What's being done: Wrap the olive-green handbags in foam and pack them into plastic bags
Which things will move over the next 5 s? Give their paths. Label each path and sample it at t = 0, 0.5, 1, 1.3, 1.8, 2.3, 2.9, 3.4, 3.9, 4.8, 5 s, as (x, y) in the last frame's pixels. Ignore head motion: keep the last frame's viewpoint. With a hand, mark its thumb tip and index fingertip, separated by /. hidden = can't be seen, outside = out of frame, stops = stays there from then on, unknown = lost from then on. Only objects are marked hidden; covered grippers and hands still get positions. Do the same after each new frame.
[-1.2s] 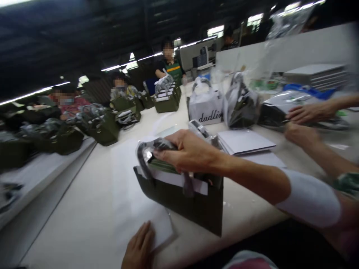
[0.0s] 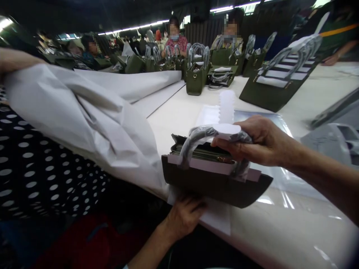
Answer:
olive-green handbag: (213, 178) (201, 160) (201, 160) (201, 160) (201, 160) (201, 160) (201, 160) (211, 175) (208, 170) (244, 191) (245, 182)
white foam sheet: (206, 211) hidden hidden hidden hidden hidden (174, 206) (174, 206) (174, 206) outside outside
white foam sheet: (210, 120) (210, 120) (209, 112) (197, 98) (203, 94) (210, 121) (205, 122) (214, 161) (208, 160) (269, 132) (279, 130)
right hand: (219, 150)/(230, 157) (238, 102)/(235, 107) (217, 83)/(215, 84) (205, 79)/(194, 82) (206, 84)/(199, 79) (245, 106)/(233, 116) (225, 124)/(215, 113) (237, 125)/(234, 125) (233, 113)/(233, 120) (280, 120)/(278, 130) unknown

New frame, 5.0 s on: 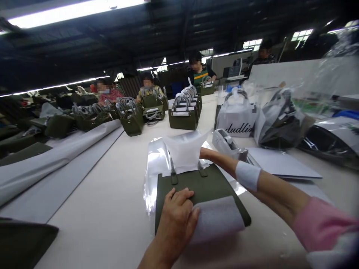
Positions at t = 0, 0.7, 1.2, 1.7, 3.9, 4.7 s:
olive-green handbag: (197, 198) (187, 201) (183, 198) (185, 197) (187, 195) (187, 204)
white foam sheet: (214, 219) (200, 201) (197, 200) (200, 195) (223, 192) (177, 210)
white foam sheet: (179, 156) (193, 142) (196, 173) (198, 171) (191, 177) (188, 180)
piece of clear tape: hidden hidden hidden hidden (246, 155) (220, 191)
left hand: (194, 209)/(192, 214) (199, 145)/(191, 134) (212, 193)/(219, 187) (217, 192)/(223, 187) (220, 207)/(223, 199) (214, 209)/(221, 199)

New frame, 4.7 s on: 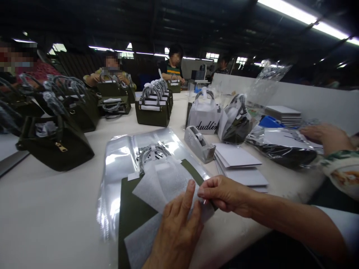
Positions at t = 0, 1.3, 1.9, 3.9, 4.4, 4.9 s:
olive-green handbag: (160, 213) (163, 215) (169, 208) hidden hidden (165, 210)
white foam sheet: (149, 241) (148, 244) (175, 236) hidden hidden (175, 234)
white foam sheet: (163, 187) (161, 187) (175, 184) hidden hidden (160, 195)
piece of clear tape: hidden hidden hidden (207, 139) (215, 151) (212, 160)
left hand: (193, 217)/(200, 203) (197, 227)/(209, 215) (127, 251)/(127, 249) unknown
right hand: (198, 192)/(205, 198) (201, 160)/(189, 162) (156, 182)/(151, 163) (209, 138)/(209, 141) (217, 151)/(220, 153) (215, 153)/(216, 156)

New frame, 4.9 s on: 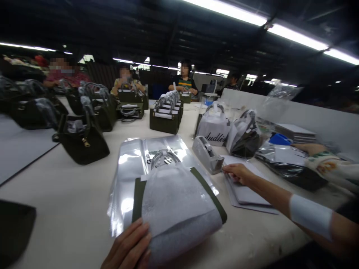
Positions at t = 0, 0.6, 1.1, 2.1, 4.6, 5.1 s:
olive-green handbag: (177, 209) (191, 195) (192, 194) (184, 204) (256, 159) (256, 159)
white foam sheet: (185, 233) (192, 231) (195, 232) (186, 233) (262, 171) (262, 171)
white foam sheet: (173, 194) (187, 184) (189, 182) (182, 189) (251, 149) (251, 149)
piece of clear tape: (222, 169) (153, 228) (152, 233) hidden hidden hidden
clear plastic bag with black logo: (151, 158) (151, 158) (151, 158) (151, 158) (168, 171) (164, 171)
left hand: (146, 249)/(153, 238) (141, 253)/(148, 246) (146, 250)/(151, 246) outside/(168, 259) (147, 212)/(145, 218) (151, 217)/(151, 222)
right hand: (225, 163)/(225, 166) (156, 227)/(156, 232) (160, 220)/(157, 228) (186, 235)/(185, 238) (210, 202)/(203, 177) (199, 191)/(201, 197)

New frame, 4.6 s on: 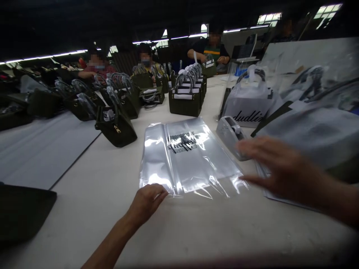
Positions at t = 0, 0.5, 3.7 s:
clear plastic bag with black logo: (188, 155) (184, 155) (181, 166)
left hand: (166, 193)/(165, 197) (170, 197)/(170, 201) (185, 151)/(177, 147)
right hand: (232, 194)/(224, 166) (220, 179)/(222, 185) (190, 129)/(204, 117)

